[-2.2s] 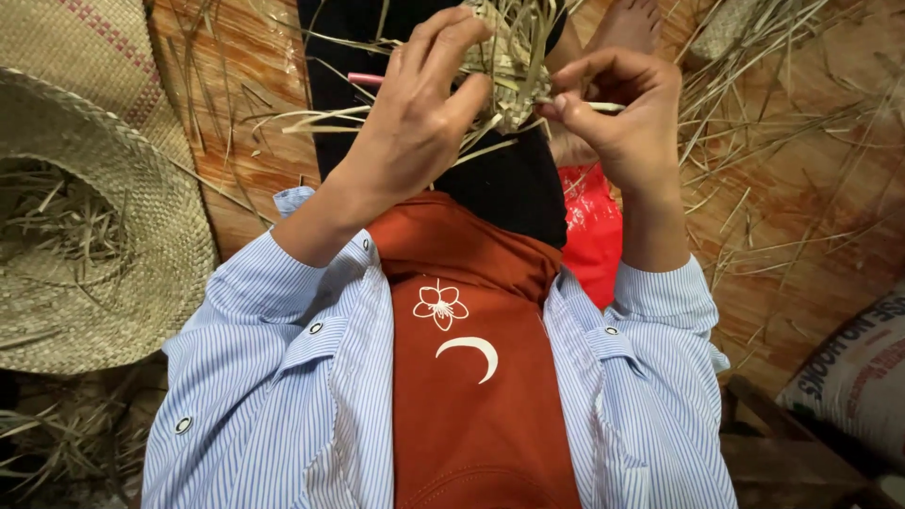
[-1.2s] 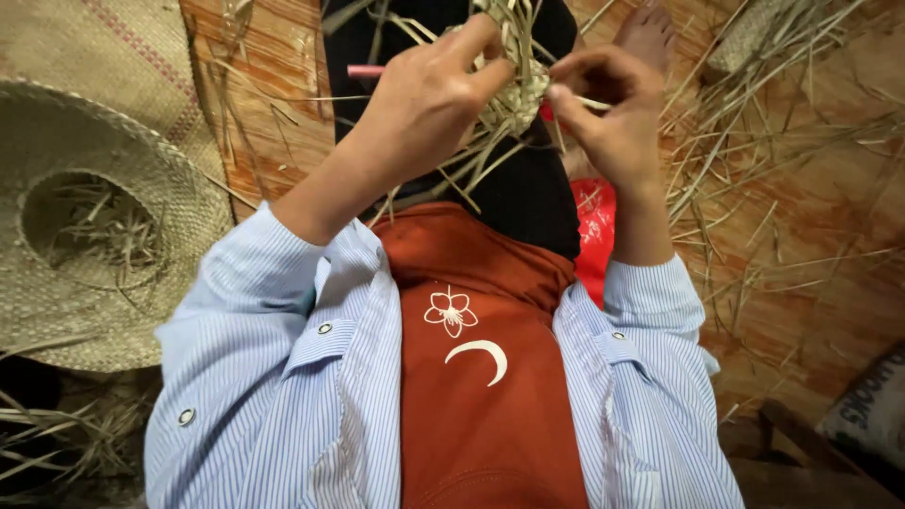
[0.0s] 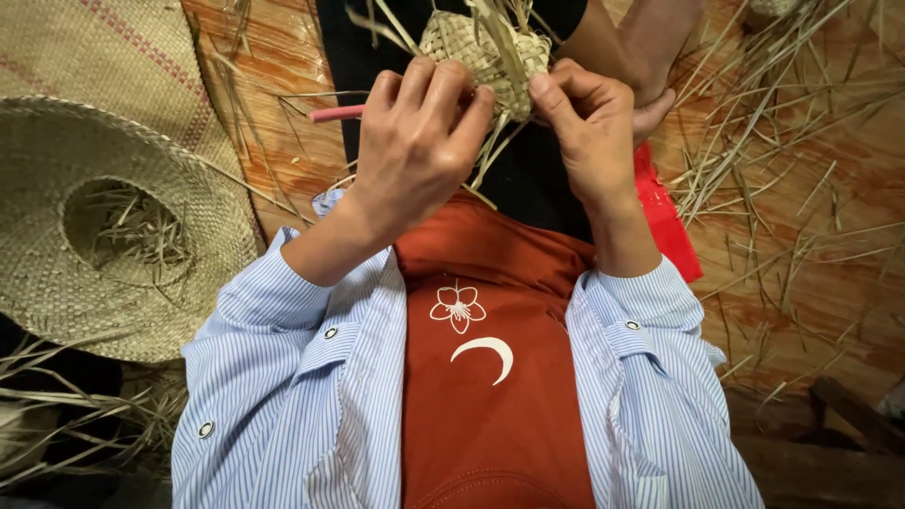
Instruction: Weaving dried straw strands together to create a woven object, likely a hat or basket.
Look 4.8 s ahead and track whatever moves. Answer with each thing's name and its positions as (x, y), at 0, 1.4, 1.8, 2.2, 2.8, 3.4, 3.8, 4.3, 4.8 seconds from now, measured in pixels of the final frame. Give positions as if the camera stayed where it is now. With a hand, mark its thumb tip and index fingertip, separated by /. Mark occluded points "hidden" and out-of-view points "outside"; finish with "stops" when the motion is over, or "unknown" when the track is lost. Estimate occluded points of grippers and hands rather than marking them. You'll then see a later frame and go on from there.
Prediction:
thin pink stick tool: (338, 113) (365, 116) (369, 115) (372, 114) (375, 115) (370, 134) (352, 86) (377, 116) (377, 115)
left hand: (477, 93)/(480, 82) (495, 101)/(503, 89) (494, 106)/(498, 90) (496, 107)/(497, 89) (498, 114)/(498, 101) (495, 112)/(495, 102) (469, 108)/(474, 98) (488, 107)/(495, 97) (485, 107)/(494, 105)
right hand: (537, 84)/(524, 98) (542, 95)/(543, 98) (539, 94)/(544, 98) (538, 100)/(544, 105) (538, 104)/(548, 108) (540, 99)/(546, 100) (540, 104)/(553, 106) (539, 104)/(544, 92) (542, 103)/(548, 97)

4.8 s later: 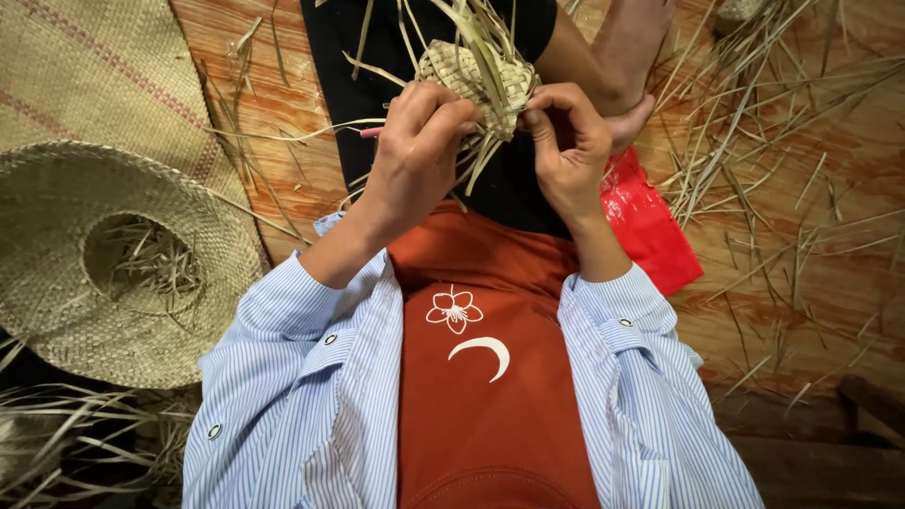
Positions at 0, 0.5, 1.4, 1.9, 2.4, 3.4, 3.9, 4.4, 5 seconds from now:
thin pink stick tool: (372, 133) (369, 133) (367, 133) (363, 136) (362, 147) (383, 164) stops
left hand: (471, 118)/(478, 116) (469, 121)/(477, 116) (469, 121)/(477, 116) (458, 124)/(472, 116) (462, 132)/(481, 111) (478, 124)/(498, 109) (474, 130)/(496, 119) (479, 136)/(497, 119) (472, 139)/(494, 123)
right hand: (526, 111)/(530, 105) (528, 112)/(532, 101) (522, 119)/(527, 111) (514, 117)/(543, 95) (528, 111)/(549, 96) (607, 101)/(642, 62) outside (794, 8)/outside (727, 70)/(733, 86)

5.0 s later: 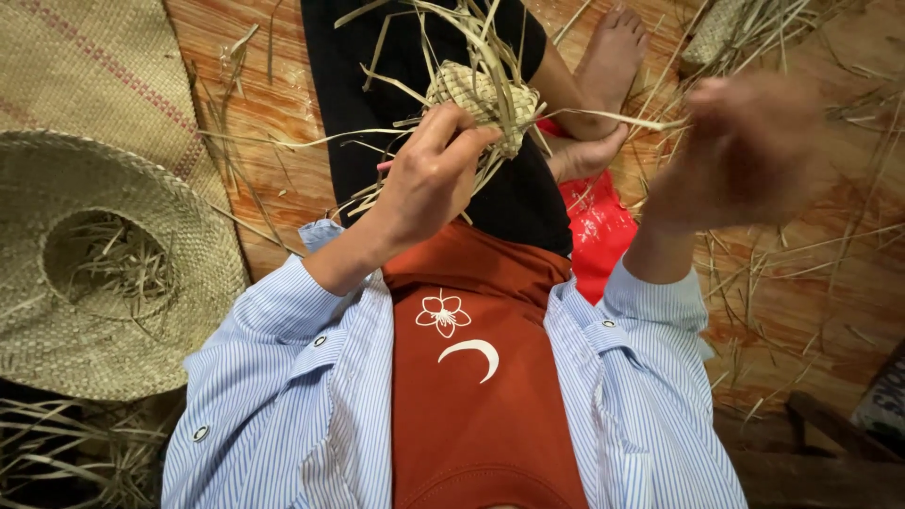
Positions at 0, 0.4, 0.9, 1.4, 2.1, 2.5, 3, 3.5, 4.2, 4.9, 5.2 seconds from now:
small woven straw piece with loose strands: (485, 102) (479, 98) (481, 97) (482, 98) (481, 97) (481, 98) (474, 95) (474, 96) (475, 92) (469, 87) (468, 88)
left hand: (473, 146)/(495, 132) (475, 138)/(494, 122) (476, 138)/(494, 122) (476, 142)/(494, 127) (477, 141)/(492, 131) (477, 144)/(495, 132) (474, 145)/(490, 123) (483, 141)/(489, 123) (478, 136)/(491, 116) (461, 135)/(490, 88) (483, 132)/(511, 101)
right hand: (707, 88)/(713, 101) (542, 136)/(553, 128) (529, 132)/(533, 130) (531, 137)/(531, 132) (531, 137)/(533, 135) (522, 130)/(543, 105) (517, 128)/(545, 109) (520, 131)/(527, 117) (545, 131)/(624, 126) (527, 126)/(531, 121) (523, 123)/(522, 118)

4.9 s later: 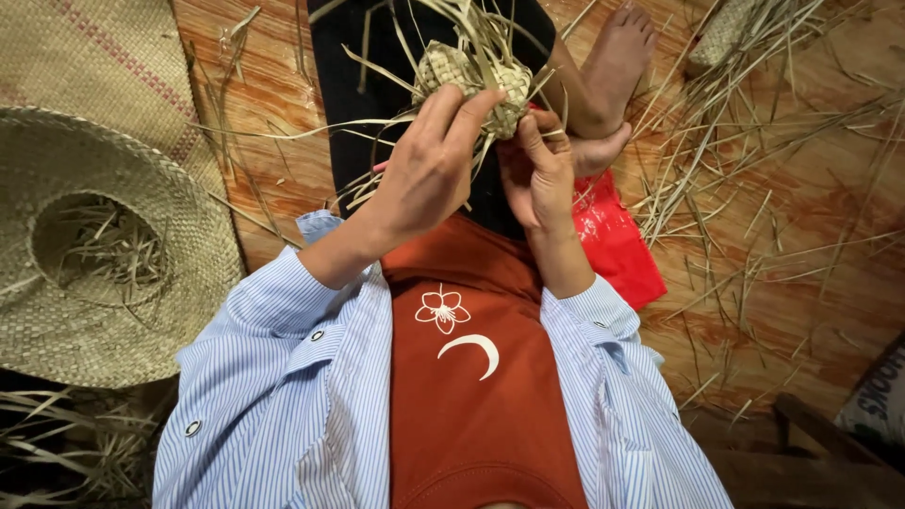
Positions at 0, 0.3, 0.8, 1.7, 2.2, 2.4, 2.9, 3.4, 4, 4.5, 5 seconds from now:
thin pink stick tool: (380, 167) (382, 165) hidden hidden (357, 179) (364, 183) hidden hidden hidden (358, 188) hidden
left hand: (464, 134)/(496, 87) (487, 131)/(517, 101) (474, 122)/(472, 121) (449, 143)/(462, 133) (448, 152)/(495, 105) (467, 149)/(495, 100) (460, 143)/(490, 95) (461, 132)/(485, 101) (459, 135)/(484, 109) (447, 145)/(476, 120) (452, 146)/(479, 123)
right hand: (530, 126)/(534, 121) (527, 123)/(526, 118) (503, 120)/(509, 108) (517, 117)/(526, 97) (604, 102)/(586, 123) (532, 138)/(521, 137) (481, 175)/(506, 184) (535, 103)/(560, 132) (546, 107)/(559, 97) (488, 117)/(498, 118) (493, 131)/(503, 125)

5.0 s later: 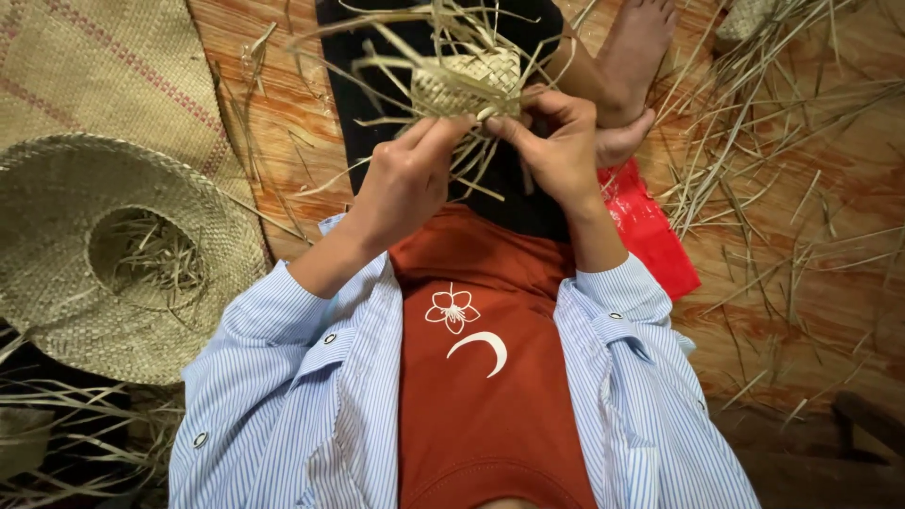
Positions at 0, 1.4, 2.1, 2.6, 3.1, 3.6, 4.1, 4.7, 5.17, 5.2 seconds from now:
small woven straw piece with loose strands: (467, 88) (472, 90) (512, 67) (532, 94) (527, 95) (526, 121) (520, 124) (518, 113) stops
thin pink stick tool: hidden hidden hidden hidden (397, 134) hidden hidden (388, 158) stops
left hand: (446, 143)/(469, 118) (498, 150)/(482, 122) (521, 119)/(522, 110) (525, 133)/(535, 99) (524, 133)/(525, 91) (528, 103)/(518, 99) (518, 130)/(518, 120) (513, 150)/(499, 143) stops
right hand: (490, 124)/(501, 117) (489, 132)/(530, 72) (556, 74)/(562, 54) (540, 117)/(539, 103) (550, 111)/(546, 101) (556, 97)/(564, 67) (517, 140)/(554, 114) (540, 125)/(551, 101) (536, 122)/(546, 110) (539, 120)/(547, 108)

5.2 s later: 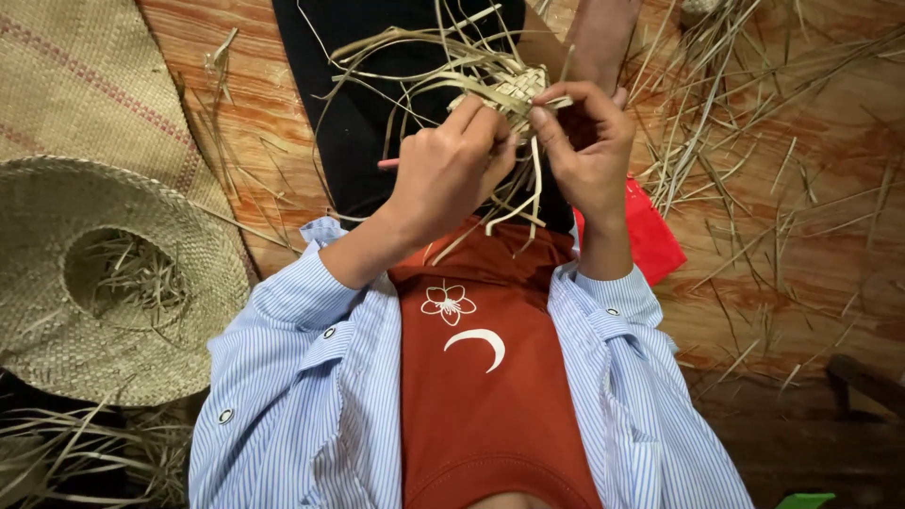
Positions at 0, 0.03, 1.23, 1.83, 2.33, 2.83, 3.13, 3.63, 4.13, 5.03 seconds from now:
small woven straw piece with loose strands: (506, 102) (506, 102) (493, 125) (506, 119) (495, 144) (495, 143) (500, 138) (498, 139) (485, 148) (481, 154)
thin pink stick tool: (389, 164) (385, 164) (374, 186) (368, 129) hidden hidden hidden hidden hidden hidden
left hand: (506, 137)/(490, 136) (508, 137)/(489, 138) (465, 198)/(458, 197) (486, 115)/(499, 95) (499, 137)/(493, 128) (495, 120)/(491, 120) (504, 132)/(495, 136) (498, 132)/(489, 132) (484, 117)/(482, 123) (489, 127)/(481, 126)
right hand: (529, 114)/(538, 101) (531, 112)/(539, 99) (536, 131)/(548, 94) (530, 126)/(529, 117) (523, 123)/(540, 120) (517, 152)/(524, 150) (514, 143)/(527, 137) (516, 147)/(524, 142) (497, 159)/(507, 151) (498, 172)/(509, 172)

